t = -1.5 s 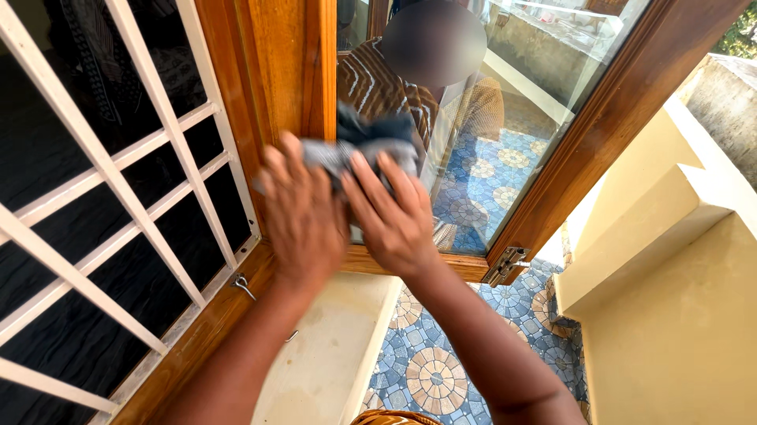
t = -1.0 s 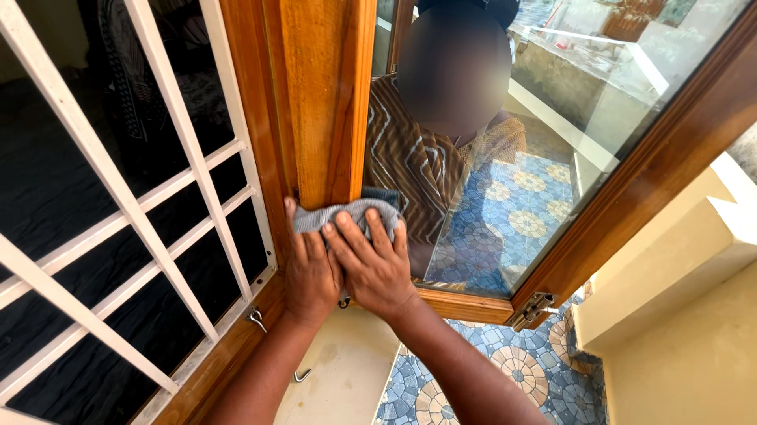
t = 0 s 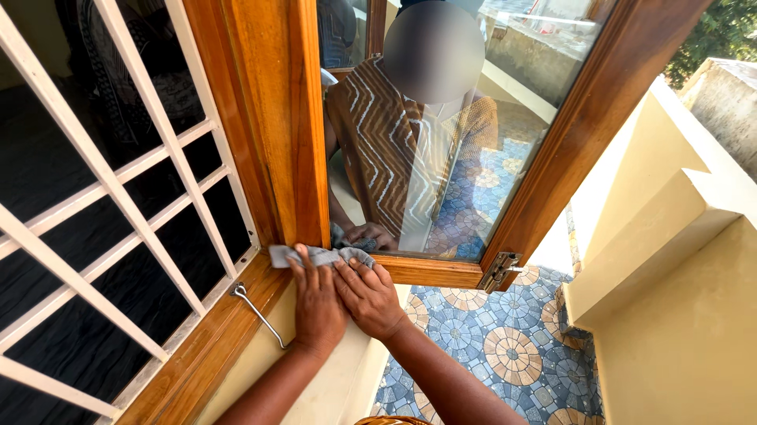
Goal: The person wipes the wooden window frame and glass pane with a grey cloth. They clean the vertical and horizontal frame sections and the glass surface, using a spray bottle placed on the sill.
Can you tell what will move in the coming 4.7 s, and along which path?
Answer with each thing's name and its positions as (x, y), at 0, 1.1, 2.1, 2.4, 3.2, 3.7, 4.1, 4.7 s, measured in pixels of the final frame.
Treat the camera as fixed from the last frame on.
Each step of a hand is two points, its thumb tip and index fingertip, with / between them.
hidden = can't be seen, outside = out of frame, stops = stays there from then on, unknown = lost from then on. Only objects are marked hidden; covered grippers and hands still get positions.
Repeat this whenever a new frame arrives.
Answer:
grey cloth: (322, 257) (378, 257) (492, 199) (514, 246) (479, 300) (470, 331) (471, 337) (473, 277)
left hand: (337, 284)/(324, 264) (376, 281)/(371, 249) (469, 253)/(471, 205) (496, 275)/(514, 235) (458, 323)/(476, 299) (450, 354)/(473, 330) (454, 373)/(473, 342) (440, 307)/(464, 274)
right hand: (344, 291)/(334, 269) (386, 286)/(388, 267) (504, 248)/(502, 227) (511, 278)/(511, 258) (496, 325)/(487, 317) (485, 357)/(476, 342) (485, 369)/(479, 353) (456, 303)/(472, 277)

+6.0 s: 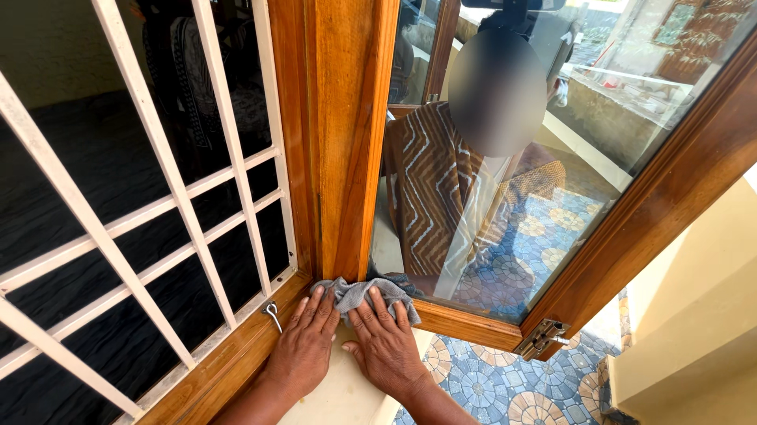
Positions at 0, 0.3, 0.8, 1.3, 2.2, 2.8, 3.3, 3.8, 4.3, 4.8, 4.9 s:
grey cloth: (364, 296) (369, 296) (404, 316) (468, 334) (602, 285) (586, 333) (479, 260) (416, 260) (413, 291) (402, 290) (403, 295)
left hand: (334, 334)/(334, 304) (348, 335)/(349, 305) (381, 352)/(390, 314) (439, 369)/(454, 334) (565, 306)/(600, 279) (551, 376)/(573, 338) (457, 293)/(454, 248) (388, 282)/(383, 250) (386, 307)/(381, 276) (388, 316)/(384, 279) (390, 324)/(383, 288)
right hand: (346, 344)/(355, 304) (357, 344)/(367, 305) (397, 354)/(406, 331) (456, 369)/(474, 343) (568, 313)/(597, 274) (554, 369)/(587, 331) (462, 318)/(480, 276) (398, 297)/(401, 276) (399, 326)/(395, 301) (404, 340)/(393, 307) (402, 351)/(395, 317)

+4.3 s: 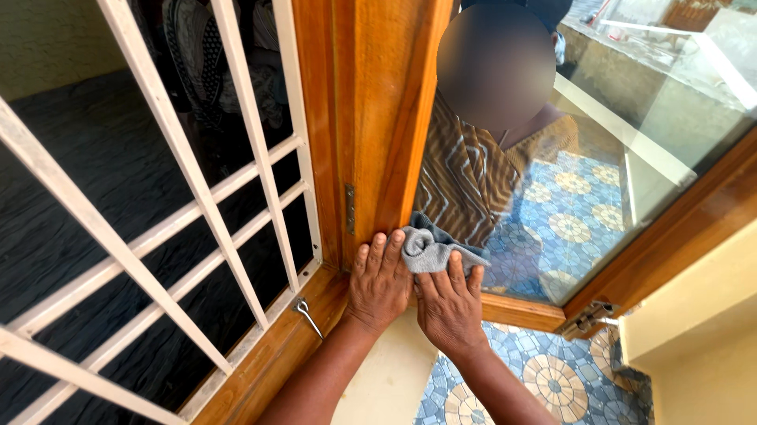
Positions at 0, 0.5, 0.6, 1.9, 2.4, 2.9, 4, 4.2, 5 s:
grey cloth: (438, 253) (426, 252) (428, 256) (370, 219) (372, 235) (378, 125) (426, 244) (441, 238) (499, 265)
left hand: (409, 268)/(405, 237) (412, 276)/(408, 240) (415, 284)/(408, 249) (388, 220)/(355, 194) (406, 244)/(384, 216) (428, 147)/(403, 105) (471, 265)/(441, 225) (475, 267)/(462, 229) (447, 255)/(456, 235)
right hand: (423, 286)/(419, 262) (427, 300)/(418, 268) (425, 310)/(419, 277) (468, 278)/(497, 246) (469, 282)/(498, 251) (467, 275)/(497, 246) (480, 310)/(499, 267) (476, 336)/(481, 280) (463, 270)/(483, 239)

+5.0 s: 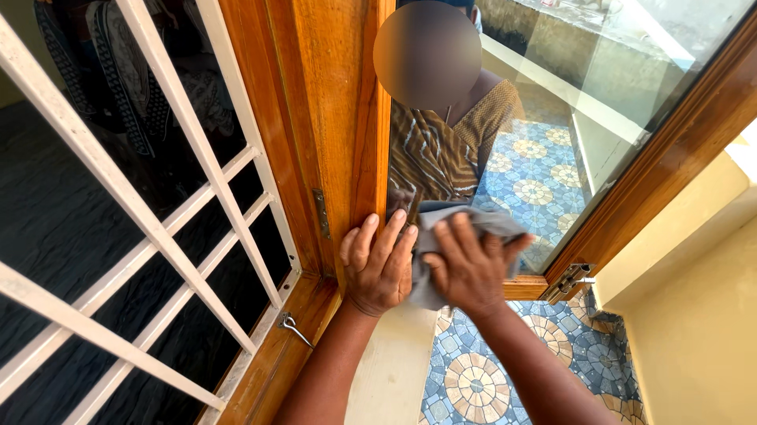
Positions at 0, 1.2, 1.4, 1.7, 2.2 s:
grey cloth: (464, 246) (566, 230) (554, 253) (542, 270) (498, 295)
left hand: (406, 250)/(412, 227) (390, 237)/(395, 211) (393, 234)/(396, 209) (393, 235)/(398, 211) (399, 241)/(404, 214)
right hand: (428, 257)/(443, 222) (563, 220)/(656, 194) (545, 236)/(629, 217) (532, 258)/(585, 241) (481, 307)/(493, 281)

